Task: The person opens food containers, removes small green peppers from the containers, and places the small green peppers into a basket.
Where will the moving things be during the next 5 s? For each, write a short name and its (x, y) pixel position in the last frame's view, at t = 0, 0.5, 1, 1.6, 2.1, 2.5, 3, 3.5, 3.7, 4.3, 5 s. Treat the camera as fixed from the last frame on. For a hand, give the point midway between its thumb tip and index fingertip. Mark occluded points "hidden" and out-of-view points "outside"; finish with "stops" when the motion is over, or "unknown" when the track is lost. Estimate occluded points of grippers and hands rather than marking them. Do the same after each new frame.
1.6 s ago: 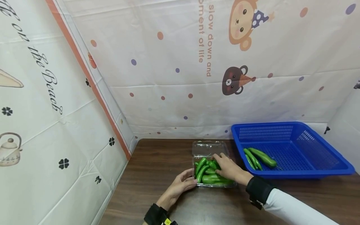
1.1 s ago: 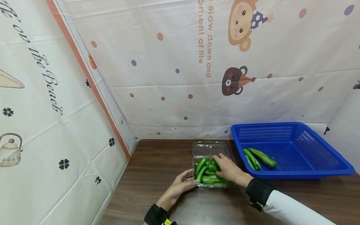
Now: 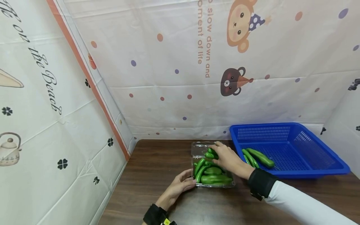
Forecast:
bunch of small green peppers: (212, 154) (224, 125) (242, 115) (253, 120) (256, 126) (256, 129) (256, 136) (255, 148) (255, 152) (253, 156) (254, 159)
right hand: (212, 155) (225, 126) (241, 114) (252, 118) (255, 125) (255, 129) (256, 137) (256, 148) (256, 151) (255, 157) (256, 150)

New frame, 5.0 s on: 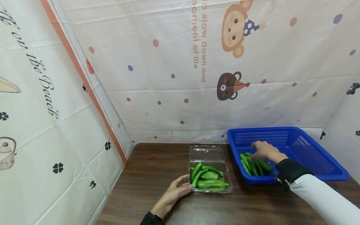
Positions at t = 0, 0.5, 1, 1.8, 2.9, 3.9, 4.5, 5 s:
slender green pepper: (196, 169) (196, 169) (196, 169) (195, 173) (196, 170) (221, 123) (247, 118) (251, 134)
right hand: (253, 155) (235, 137) (202, 154) (198, 172) (202, 167) (225, 125) (252, 122) (255, 139)

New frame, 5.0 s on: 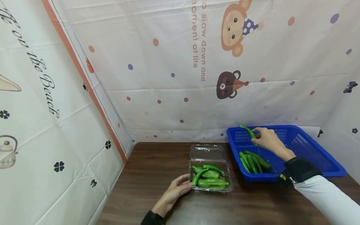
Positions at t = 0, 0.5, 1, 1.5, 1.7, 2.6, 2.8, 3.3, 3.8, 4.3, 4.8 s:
slender green pepper: (250, 133) (248, 147) (247, 156) (250, 160) stops
long curved green pepper: (198, 175) (198, 175) (198, 175) (198, 175) (198, 175) (198, 175) (198, 175) (194, 181) (196, 179) (196, 169) (199, 150)
right hand: (255, 137) (253, 152) (251, 161) (246, 137) (236, 127) (199, 157) (197, 169) (195, 184) (195, 180) (196, 170) (198, 152)

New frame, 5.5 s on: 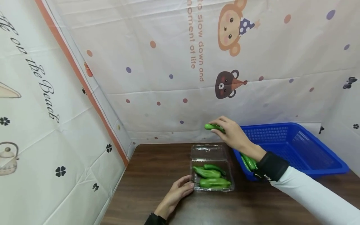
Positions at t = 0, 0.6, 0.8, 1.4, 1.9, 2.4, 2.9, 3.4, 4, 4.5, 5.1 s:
long curved green pepper: (214, 128) (235, 115) (242, 116) (266, 124) (273, 142) (259, 155) (258, 159) stops
right hand: (212, 128) (235, 116) (241, 115) (268, 123) (273, 140) (260, 154) (262, 161) (262, 144) (238, 120) (213, 133) (201, 164)

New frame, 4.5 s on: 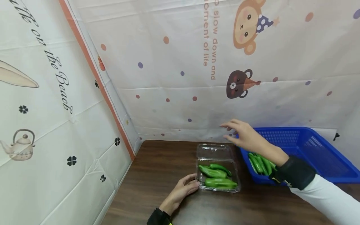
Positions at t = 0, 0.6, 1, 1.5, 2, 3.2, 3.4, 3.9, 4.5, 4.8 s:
large green pepper with stem: (219, 183) (219, 183) (219, 183) (216, 182) (215, 182) (206, 153) (206, 148) (216, 130) (233, 114) (255, 106)
right hand: (223, 133) (209, 164) (212, 182) (214, 186) (213, 183) (204, 153) (204, 148) (215, 129) (236, 112) (259, 100)

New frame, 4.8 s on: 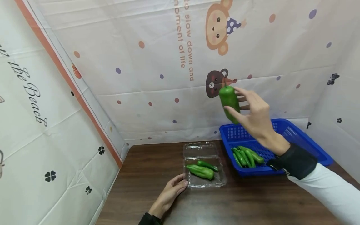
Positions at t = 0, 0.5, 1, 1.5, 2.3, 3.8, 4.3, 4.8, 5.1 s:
large green pepper with stem: (231, 104) (261, 97) (270, 115) (256, 135) (253, 152) hidden (248, 156) stops
right hand: (232, 98) (266, 90) (274, 109) (258, 129) (251, 148) (221, 139) (196, 152) (197, 175) (196, 178)

